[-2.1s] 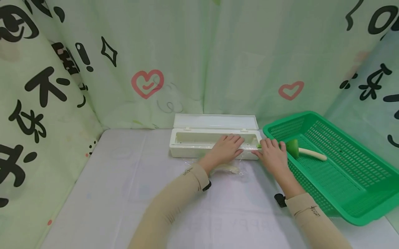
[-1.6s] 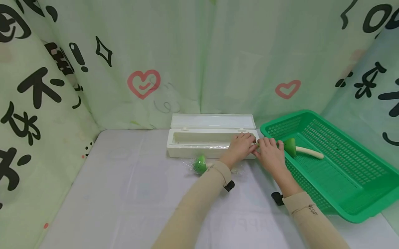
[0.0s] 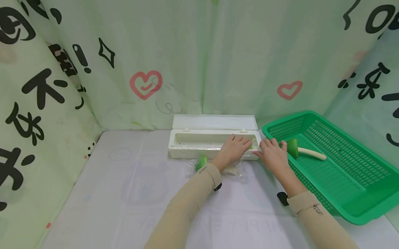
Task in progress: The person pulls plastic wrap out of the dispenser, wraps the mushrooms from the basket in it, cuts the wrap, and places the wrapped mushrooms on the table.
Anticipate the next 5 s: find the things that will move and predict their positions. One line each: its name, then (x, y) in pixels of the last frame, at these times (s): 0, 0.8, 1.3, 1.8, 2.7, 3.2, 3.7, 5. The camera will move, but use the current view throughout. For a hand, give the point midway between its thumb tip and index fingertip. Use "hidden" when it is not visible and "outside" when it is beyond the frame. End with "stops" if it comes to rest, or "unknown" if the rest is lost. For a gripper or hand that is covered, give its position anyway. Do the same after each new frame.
small green sliding cutter: (251, 147) (247, 146) (245, 147) (244, 147) (214, 147) (193, 146) (173, 145) hidden
left hand: (252, 146) (248, 146) (248, 146) (246, 146) (216, 145) (195, 145) (176, 146) (188, 147)

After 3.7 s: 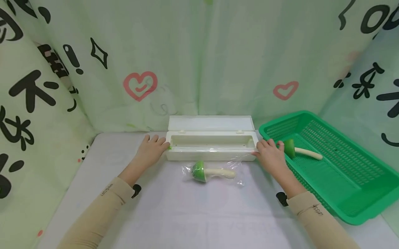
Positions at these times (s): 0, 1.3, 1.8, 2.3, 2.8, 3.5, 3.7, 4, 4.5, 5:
green-capped toy mushroom: (211, 172) (211, 172) (211, 172) (211, 172) (209, 178) (206, 176) (205, 177) (204, 178) (201, 176) (202, 174)
left hand: (173, 147) (185, 149) (183, 153) (184, 172) (192, 181) (194, 180) (195, 181) (195, 182) (196, 175) (195, 173)
right hand: (259, 152) (259, 149) (259, 158) (256, 178) (248, 184) (219, 169) (217, 173) (217, 175) (214, 171) (215, 171)

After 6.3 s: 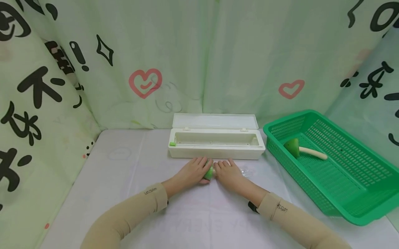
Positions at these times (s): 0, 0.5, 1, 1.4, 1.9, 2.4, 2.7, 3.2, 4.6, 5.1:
left hand: (216, 171) (212, 172) (212, 172) (212, 172) (212, 172) (213, 171) (212, 170) (210, 170) (204, 171) (206, 170)
right hand: (221, 169) (242, 172) (238, 174) (229, 177) (219, 173) (220, 172) (219, 172) (219, 172) (228, 173) (225, 177)

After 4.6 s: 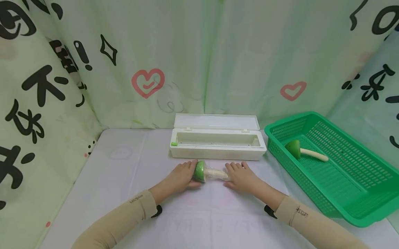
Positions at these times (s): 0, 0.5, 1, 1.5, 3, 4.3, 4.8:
green-capped toy mushroom: (211, 174) (211, 174) (177, 165) (117, 165) (126, 167) (117, 167) (117, 167)
left hand: (205, 171) (207, 171) (174, 162) (117, 161) (131, 151) (194, 145) (193, 143)
right hand: (229, 174) (226, 177) (196, 168) (145, 167) (159, 158) (252, 146) (257, 143)

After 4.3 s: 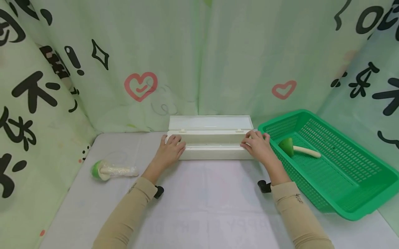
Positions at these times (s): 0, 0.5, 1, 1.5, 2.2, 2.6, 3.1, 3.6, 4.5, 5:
clear plastic wrap sheet: (213, 144) (215, 143) (217, 142) (218, 143) (220, 144) (221, 144) (223, 143) (224, 143) (226, 141) (228, 140)
left hand: (190, 146) (188, 144) (186, 141) (185, 141) (185, 141) (186, 141) (185, 141) (186, 138) stops
right hand: (246, 145) (251, 143) (258, 137) (262, 138) (266, 139) (269, 139) (273, 138) (278, 136) (289, 132) (296, 130)

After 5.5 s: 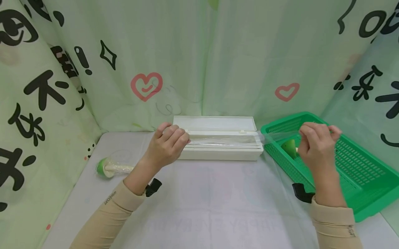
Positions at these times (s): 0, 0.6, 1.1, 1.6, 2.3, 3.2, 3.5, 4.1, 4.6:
clear plastic wrap sheet: (234, 140) (235, 142) (231, 150) (228, 176) (223, 182) (220, 184) stops
left hand: (193, 137) (195, 142) (192, 153) (196, 195) (191, 212) (184, 213) (185, 216) (187, 208) (187, 209)
right hand: (307, 129) (317, 130) (314, 147) (302, 190) (278, 213) (271, 217) (272, 218) (269, 216) (268, 207)

